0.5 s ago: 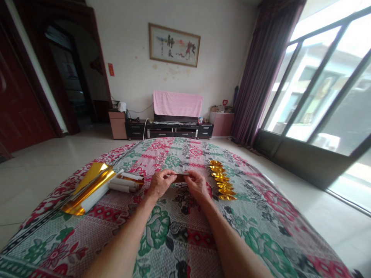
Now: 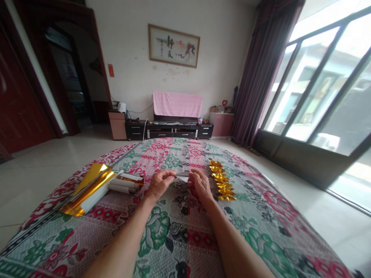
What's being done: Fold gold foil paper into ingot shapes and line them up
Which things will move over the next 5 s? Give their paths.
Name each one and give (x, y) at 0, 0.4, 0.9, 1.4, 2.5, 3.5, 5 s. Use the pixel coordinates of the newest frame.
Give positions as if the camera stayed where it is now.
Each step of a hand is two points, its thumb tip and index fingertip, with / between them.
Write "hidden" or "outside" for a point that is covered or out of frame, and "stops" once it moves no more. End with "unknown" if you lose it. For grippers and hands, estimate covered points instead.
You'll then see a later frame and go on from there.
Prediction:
small gold foil sheet with white backing: (182, 177) (175, 181) (183, 176) (179, 177) (179, 184) stops
left hand: (174, 178)/(176, 175) (169, 170)/(173, 174) (174, 173)/(173, 166) (174, 177)/(181, 174) (175, 190)/(179, 190) (174, 185)/(177, 186) (176, 180)/(178, 179)
right hand: (193, 173)/(189, 170) (184, 182)/(179, 173) (188, 175)/(184, 172) (184, 178)/(177, 176) (185, 191)/(183, 186) (188, 188)/(184, 187) (188, 182)/(187, 182)

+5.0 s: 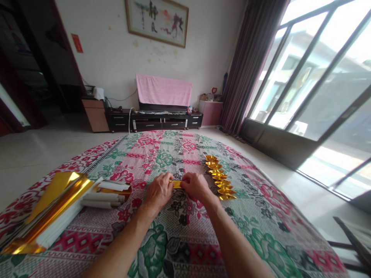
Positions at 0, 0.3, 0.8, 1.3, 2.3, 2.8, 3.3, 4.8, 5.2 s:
left hand: (171, 182)/(173, 181) (171, 182)/(172, 182) (171, 181)/(171, 181) (170, 180)/(170, 181) (171, 180)/(170, 183) (171, 180)/(170, 183) (171, 180)/(170, 183) (171, 180)/(170, 183) (171, 182)/(166, 175)

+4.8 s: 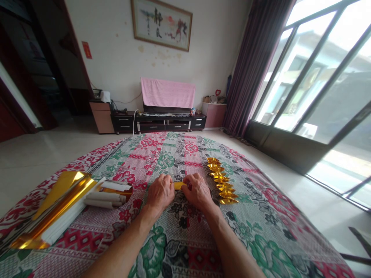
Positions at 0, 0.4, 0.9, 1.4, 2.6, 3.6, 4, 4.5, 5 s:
left hand: (172, 182)/(171, 184) (171, 183)/(167, 176) (171, 183)/(168, 177) (168, 185)/(168, 179) (166, 187)/(171, 185) (169, 186)/(173, 184) (169, 186)/(174, 184) (168, 186)/(175, 180) (170, 182)/(173, 182)

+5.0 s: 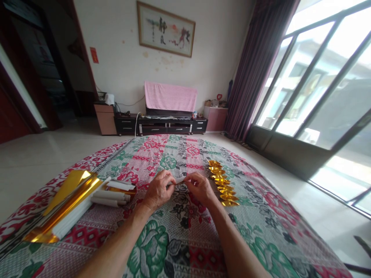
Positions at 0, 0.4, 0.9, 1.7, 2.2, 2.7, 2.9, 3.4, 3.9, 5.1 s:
left hand: (172, 183)/(176, 184) (171, 184)/(174, 185) (171, 183)/(176, 179) (171, 189)/(174, 190) (171, 187)/(172, 191) (169, 185)/(169, 189) (170, 185)/(169, 189) (168, 186)/(169, 190) (167, 185)/(165, 190) (167, 186)/(164, 190)
right hand: (187, 182)/(184, 181) (185, 186)/(180, 185) (186, 185)/(183, 184) (187, 191)/(183, 191) (183, 187)/(181, 192) (184, 186)/(184, 191) stops

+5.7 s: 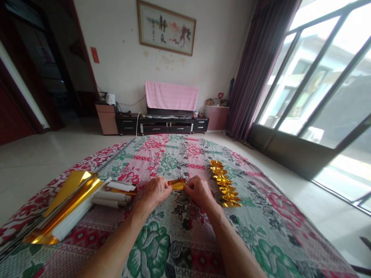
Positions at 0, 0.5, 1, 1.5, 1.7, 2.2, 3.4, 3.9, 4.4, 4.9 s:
left hand: (168, 185)/(166, 190) (168, 185)/(166, 190) (167, 186)/(165, 190) (167, 186)/(165, 190) (167, 186)/(165, 189) (168, 186)/(165, 187) (166, 186)/(166, 187) (166, 186)/(165, 187) (166, 184)/(168, 185) (174, 193)/(178, 194)
right hand: (187, 186)/(187, 191) (188, 188)/(186, 188) (188, 189)/(187, 193) (188, 189)/(187, 192) (188, 189)/(187, 190) (188, 189)/(188, 190) (183, 188)/(187, 184) stops

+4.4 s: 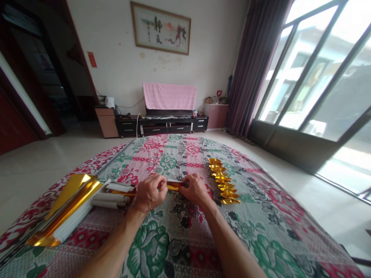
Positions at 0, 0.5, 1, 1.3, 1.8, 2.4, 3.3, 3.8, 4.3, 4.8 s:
left hand: (164, 183)/(166, 185) (172, 192)/(176, 193) (176, 194)/(181, 191) (177, 195)/(180, 192) (176, 194)/(179, 191) (174, 194)/(178, 193) (169, 191)/(171, 195) (168, 188)/(167, 192) (170, 186)/(166, 187) (167, 187)/(165, 186)
right hand: (182, 186)/(183, 183) (186, 184)/(184, 184) (188, 183)/(185, 184) (190, 184)/(185, 184) (185, 188)/(185, 184) (187, 187)/(185, 184) (183, 188)/(184, 183) (183, 188)/(184, 183) (183, 188)/(184, 183) (186, 186)/(184, 182)

